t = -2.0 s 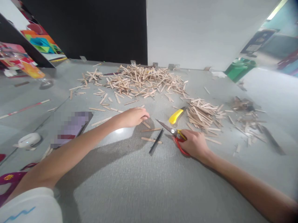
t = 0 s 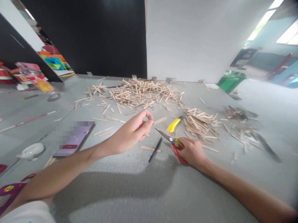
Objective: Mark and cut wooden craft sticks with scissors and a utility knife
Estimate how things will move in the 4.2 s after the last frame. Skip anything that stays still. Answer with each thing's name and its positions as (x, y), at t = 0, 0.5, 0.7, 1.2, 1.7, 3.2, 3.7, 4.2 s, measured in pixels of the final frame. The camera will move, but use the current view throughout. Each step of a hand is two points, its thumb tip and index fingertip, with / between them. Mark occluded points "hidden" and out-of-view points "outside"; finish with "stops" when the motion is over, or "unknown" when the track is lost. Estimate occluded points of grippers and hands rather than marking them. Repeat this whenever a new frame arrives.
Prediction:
red and yellow scissors: (173, 142) (172, 142) (173, 142) (173, 142) (173, 142) (179, 142) (184, 138) (189, 155)
wooden craft stick: (147, 134) (147, 134) (147, 134) hidden hidden hidden (152, 114) (161, 117)
wooden craft stick: (159, 122) (156, 125) (155, 131) (160, 122) (162, 123) hidden hidden hidden
left hand: (153, 120)/(150, 126) (154, 119)/(144, 131) (155, 120)/(143, 132) (153, 128)/(155, 132) (155, 125)/(161, 127) unknown
right hand: (172, 143)/(181, 149) (172, 143)/(181, 148) (173, 143)/(181, 148) (173, 143)/(180, 148) (173, 143)/(180, 148) (175, 148)/(187, 149) (174, 140)/(188, 145) (191, 159)/(198, 184)

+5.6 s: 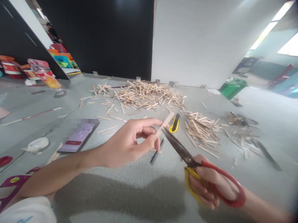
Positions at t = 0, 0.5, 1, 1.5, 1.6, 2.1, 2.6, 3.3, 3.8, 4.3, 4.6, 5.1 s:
red and yellow scissors: (194, 165) (191, 164) (185, 156) (189, 157) (190, 160) (189, 162) (189, 161) (187, 156) (191, 156) (191, 158) (192, 160) (192, 162)
wooden craft stick: (163, 126) (164, 126) (163, 122) (160, 120) (162, 123) (165, 129) (165, 129) (163, 127) (159, 125) (160, 128) (164, 127) (167, 128)
left hand: (159, 137)/(165, 131) (157, 140)/(163, 137) (160, 131)/(158, 135) (160, 127)/(158, 131) (162, 130)/(160, 135) (160, 134)/(158, 142) (159, 137)/(158, 144) (157, 134)/(158, 139) (155, 123)/(161, 131) (157, 129)/(160, 131) (162, 135)/(161, 135) (164, 134)/(161, 142)
right hand: (192, 168)/(207, 193) (187, 168)/(204, 186) (180, 158)/(200, 185) (194, 159)/(194, 182) (195, 161)/(197, 187) (192, 164)/(199, 186) (189, 161)/(201, 184) (186, 154)/(201, 175) (197, 159)/(199, 181) (196, 165)/(198, 183) (197, 165)/(196, 182) (196, 171)/(193, 177)

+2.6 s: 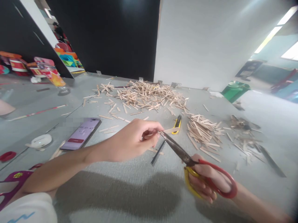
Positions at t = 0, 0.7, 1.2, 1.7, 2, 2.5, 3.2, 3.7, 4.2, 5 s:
red and yellow scissors: (191, 164) (189, 159) (194, 158) (194, 161) (194, 163) (194, 165) (187, 176) (184, 178) (188, 174) (189, 175)
wooden craft stick: (168, 131) (166, 128) (162, 126) (162, 129) (167, 128) (170, 130) (157, 143) (156, 144) (162, 134) (162, 134)
left hand: (161, 138)/(160, 145) (160, 135)/(160, 140) (158, 124)/(164, 132) (160, 130)/(163, 132) (165, 136)/(164, 136) (167, 135)/(164, 143) (162, 129)/(148, 140) (162, 131)/(148, 144) (169, 138)/(168, 139) (163, 142)/(162, 150)
right hand: (191, 164)/(203, 187) (188, 157)/(203, 178) (200, 162)/(201, 184) (198, 167)/(200, 186) (200, 168)/(198, 185) (199, 174)/(195, 180) (189, 187)/(192, 193) (179, 185)/(194, 204) (177, 185)/(204, 208) (195, 185)/(191, 196)

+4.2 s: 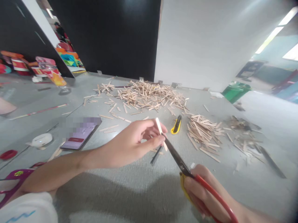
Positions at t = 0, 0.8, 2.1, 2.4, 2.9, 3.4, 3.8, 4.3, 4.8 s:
left hand: (169, 137)/(168, 138) (162, 141)/(162, 149) (163, 143)/(166, 146) (161, 140)/(157, 151) (160, 143)/(157, 153) (161, 143)/(160, 152) (160, 144)/(159, 154) (161, 141)/(159, 151) (159, 143)/(159, 151)
right hand: (176, 184)/(203, 208) (194, 184)/(190, 195) (183, 182)/(192, 203) (186, 185)/(190, 204) (182, 182)/(204, 215) (178, 181)/(204, 216) (176, 182)/(205, 215) (187, 181)/(187, 196) (176, 180)/(197, 207)

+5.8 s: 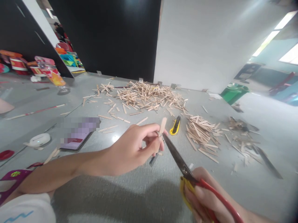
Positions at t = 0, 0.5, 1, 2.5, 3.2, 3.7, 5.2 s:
red and yellow scissors: (189, 177) (188, 175) (190, 173) (189, 168) (188, 172) stops
wooden craft stick: (160, 134) (160, 133) (160, 134) (160, 134) (159, 133) (161, 136) (158, 143)
left hand: (163, 141)/(156, 151) (160, 140)/(158, 149) (160, 144)/(157, 151) (152, 143)/(146, 148) (157, 140)/(154, 147) (151, 145)/(145, 149) (148, 152)/(161, 149)
right hand: (194, 187)/(190, 200) (191, 182)/(192, 200) (186, 178)/(202, 204) (184, 171)/(209, 196) (193, 179)/(199, 203) (185, 172)/(203, 197) (186, 173)/(204, 194)

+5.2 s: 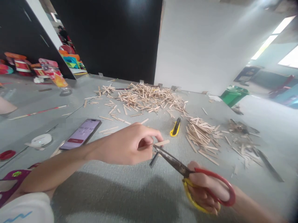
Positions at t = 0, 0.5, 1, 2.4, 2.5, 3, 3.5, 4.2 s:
red and yellow scissors: (187, 173) (192, 169) (188, 177) (187, 179) (187, 179) (187, 179) (185, 177) (185, 176)
wooden craft stick: (159, 144) (157, 137) (159, 137) stops
left hand: (149, 153)/(162, 150) (162, 143)/(161, 136) (162, 143)/(159, 140) (165, 148)/(161, 140) (165, 147)/(161, 140) (165, 147)/(164, 140) stops
right hand: (186, 175)/(205, 196) (196, 175)/(202, 200) (189, 185)/(190, 196) (181, 183)/(194, 206) (179, 183)/(197, 209) (186, 180)/(203, 201) (183, 185)/(188, 199) (185, 180)/(186, 193)

